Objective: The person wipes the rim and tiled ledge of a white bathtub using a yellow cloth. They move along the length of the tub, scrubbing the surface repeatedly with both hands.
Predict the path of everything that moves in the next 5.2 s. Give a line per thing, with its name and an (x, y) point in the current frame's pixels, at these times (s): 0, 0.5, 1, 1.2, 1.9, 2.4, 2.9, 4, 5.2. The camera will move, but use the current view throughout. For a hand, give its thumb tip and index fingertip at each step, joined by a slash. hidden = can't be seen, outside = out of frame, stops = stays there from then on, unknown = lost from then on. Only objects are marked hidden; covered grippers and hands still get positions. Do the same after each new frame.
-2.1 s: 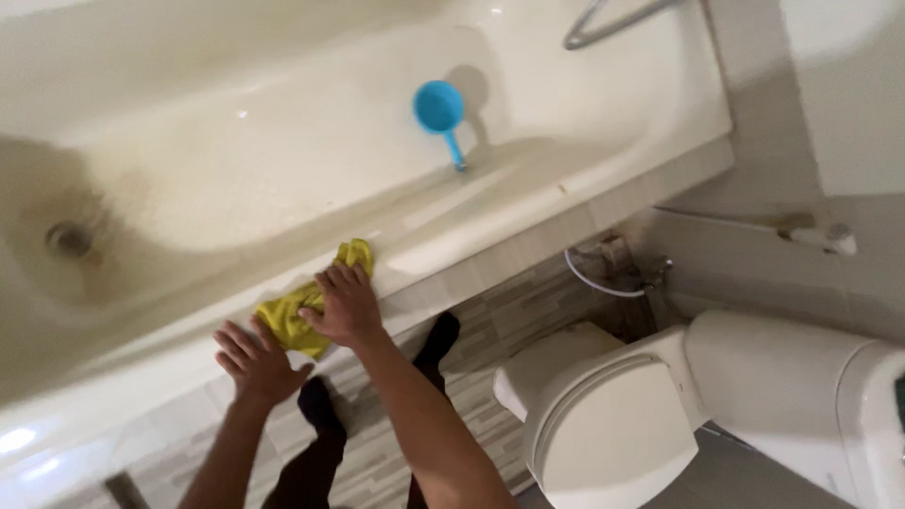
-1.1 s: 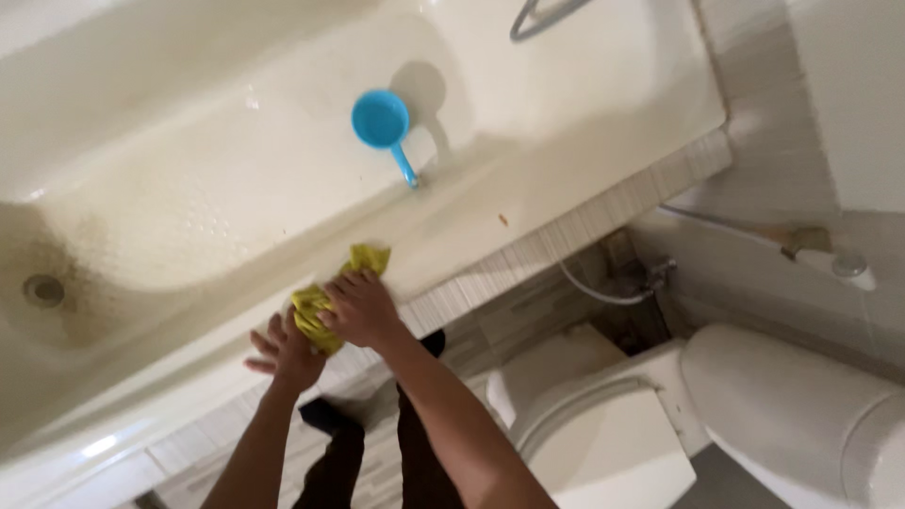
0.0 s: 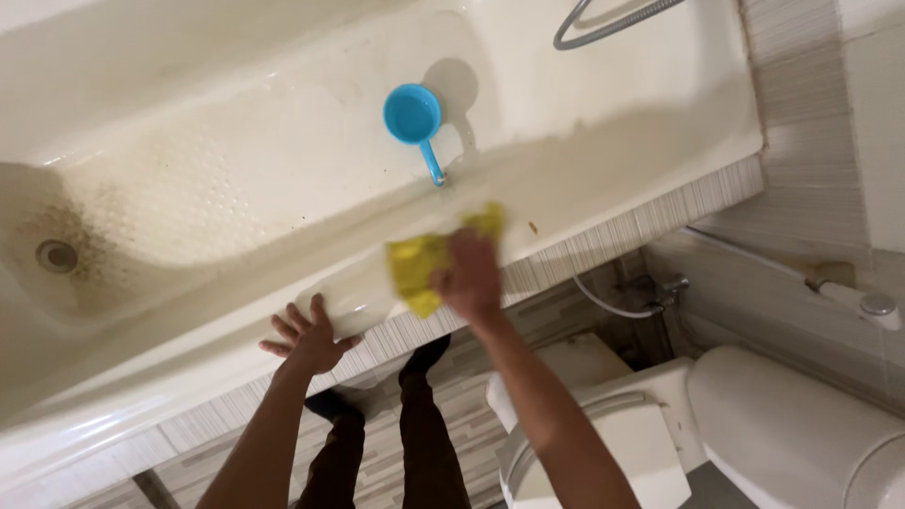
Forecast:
yellow cloth: (438, 262) (384, 284) (502, 241) (464, 258) (531, 227) (382, 282) (538, 228) (406, 274) (415, 292)
left hand: (361, 346)/(318, 301) (365, 342)/(323, 300) (369, 345)/(325, 298) (371, 344)/(329, 298) (370, 342)/(326, 298) (359, 337)/(326, 297) (369, 345)/(327, 300) (374, 344)/(332, 298) (372, 355)/(379, 293)
right hand: (438, 268)/(452, 240) (367, 303)/(381, 276) (489, 237)/(513, 215) (427, 263)/(454, 235) (525, 217)/(545, 197) (358, 317)/(362, 291) (524, 221)/(542, 208) (389, 289)/(396, 286) (385, 313)/(382, 289)

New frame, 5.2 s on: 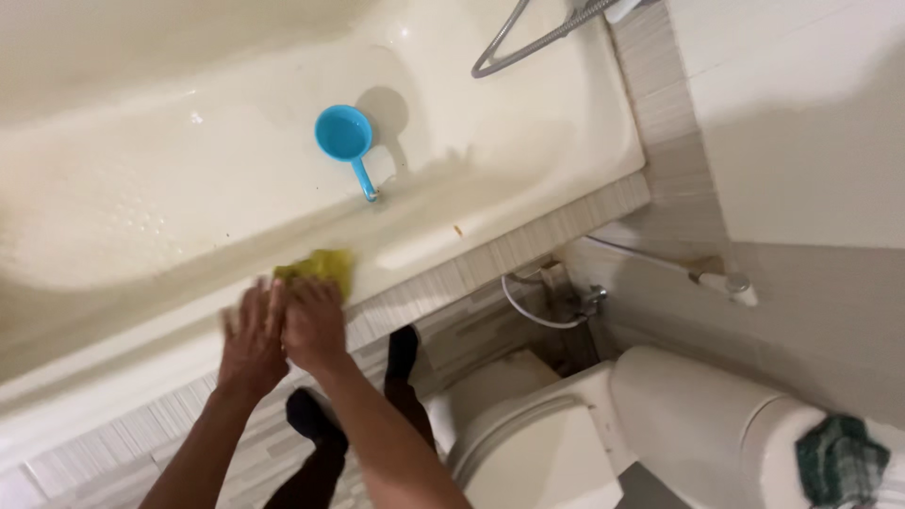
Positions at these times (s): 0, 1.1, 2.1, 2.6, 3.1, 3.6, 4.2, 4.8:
yellow cloth: (320, 273) (647, 214) (251, 277) (364, 229) (442, 197) (499, 177) (478, 187) (297, 244)
white handheld bidet sprayer: (731, 287) (732, 293) (379, 211) (416, 201) (727, 249) (796, 281) (767, 265) (748, 249)
left hand: (273, 343)/(279, 274) (611, 232)/(650, 203) (265, 308)/(253, 273) (374, 255)/(374, 224) (438, 217)/(446, 197) (486, 201)/(499, 172) (469, 217)/(478, 191) (310, 270)/(298, 278)
right hand: (282, 291)/(279, 266) (703, 267)/(732, 279) (363, 223)/(379, 217) (402, 208)/(415, 199) (716, 239)/(723, 237) (785, 265)/(790, 265) (744, 263)/(791, 270) (434, 264)/(435, 245)

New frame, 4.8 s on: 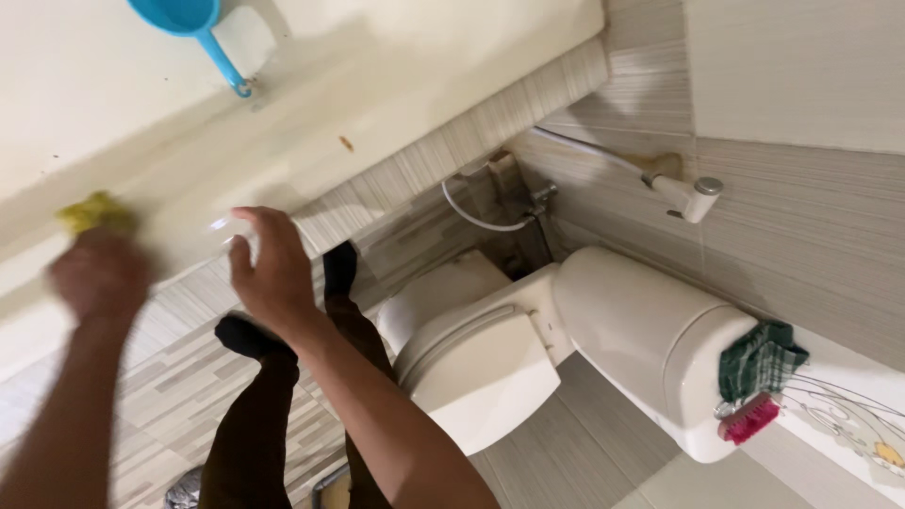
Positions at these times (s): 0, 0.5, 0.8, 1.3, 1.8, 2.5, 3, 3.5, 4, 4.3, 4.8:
yellow cloth: (96, 216) (224, 181) (123, 255) (166, 218) outside outside (92, 197) outside (48, 242) outside (186, 189)
left hand: (125, 249)/(112, 261) (241, 242)/(197, 181) (137, 324)/(112, 280) (43, 357)/outside (54, 354)/outside (47, 357)/outside (8, 370)/outside (28, 354)/outside (12, 357)/outside (24, 352)/outside (35, 359)/outside
right hand: (237, 241)/(238, 213) (204, 230)/(207, 195) (120, 316)/(108, 279) (168, 224)/(173, 195) (9, 333)/outside outside (108, 226)/(110, 208) outside (34, 254)/(44, 232) outside (180, 175)/(206, 166)

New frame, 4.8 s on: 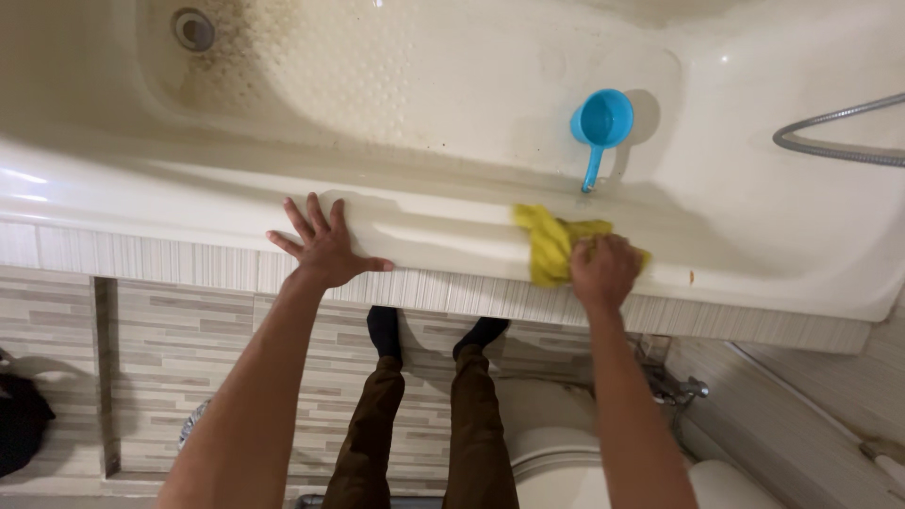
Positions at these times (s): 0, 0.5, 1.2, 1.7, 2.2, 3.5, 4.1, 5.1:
yellow cloth: (568, 245) (474, 268) (477, 272) (482, 270) (356, 249) outside outside outside
left hand: (393, 271)/(337, 199) (387, 280)/(319, 211) (376, 328)/(352, 271) (294, 422)/(262, 393) outside/(217, 502) outside outside outside
right hand: (584, 238)/(593, 242) (444, 284)/(459, 249) (450, 278)/(465, 242) (482, 288)/(512, 253) (316, 279)/(333, 236) outside outside outside

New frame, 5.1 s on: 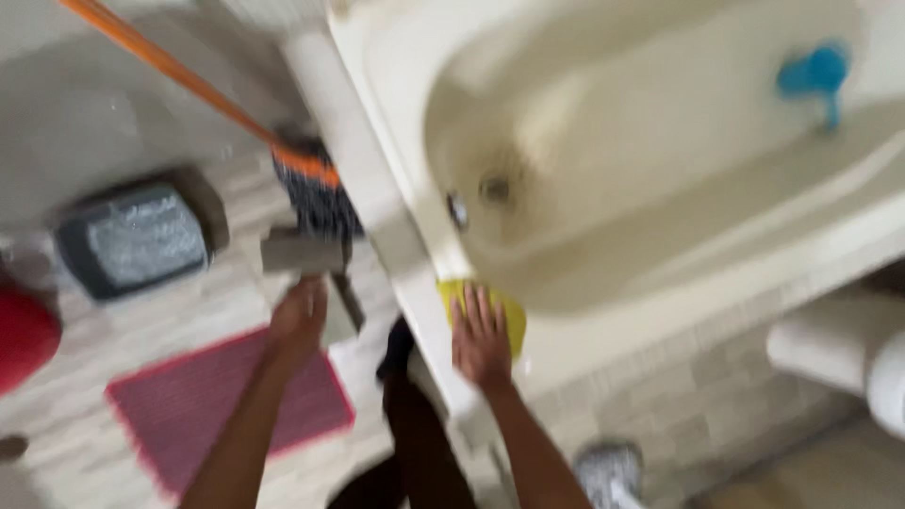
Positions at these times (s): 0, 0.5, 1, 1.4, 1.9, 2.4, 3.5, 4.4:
yellow cloth: (482, 314) (468, 318) (446, 282) (396, 148) (382, 134) (412, 43) outside (467, 22)
left hand: (321, 288)/(318, 274) (321, 199)/(318, 175) (359, 80)/(343, 36) (345, 102)/(341, 63) (355, 108)/(331, 66) (345, 112)/(338, 67) (364, 111)/(356, 68) (366, 97)/(360, 57)
right hand: (450, 321)/(451, 287) (440, 326)/(445, 297) (418, 292)/(431, 262) (378, 169)/(397, 131) (360, 159)/(369, 116) (383, 60)/(426, 30) outside/(572, 24) (446, 36)/(508, 39)

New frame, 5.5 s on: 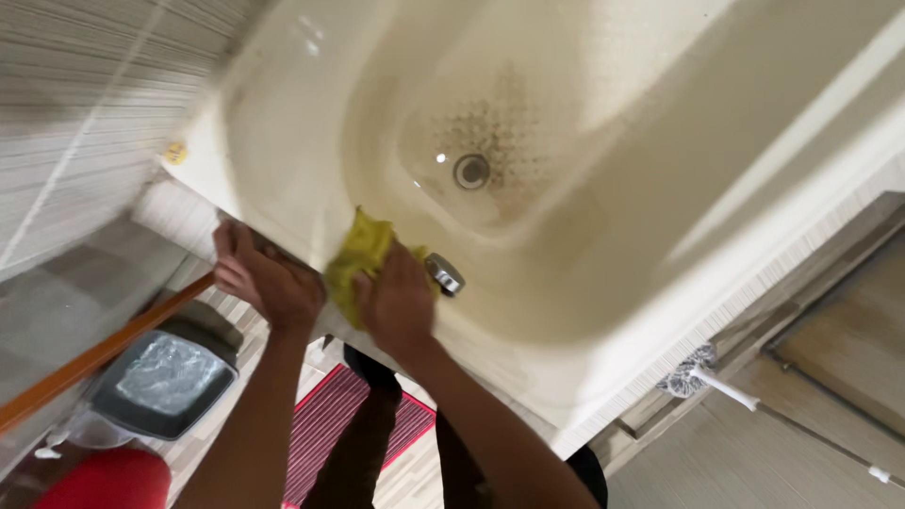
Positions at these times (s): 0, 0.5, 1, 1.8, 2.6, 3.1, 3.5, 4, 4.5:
yellow cloth: (373, 269) (496, 353) (536, 339) (607, 260) (753, 82) outside outside outside outside
left hand: (261, 246)/(237, 228) (268, 257)/(243, 242) (395, 298)/(376, 266) (545, 286)/(515, 256) (695, 160)/(659, 139) (641, 157)/(614, 156) (564, 187)/(549, 194) outside outside
right hand: (360, 278)/(390, 248) (495, 373)/(507, 333) (505, 363)/(516, 324) (596, 247)/(636, 220) (719, 82)/(802, 16) outside outside outside outside

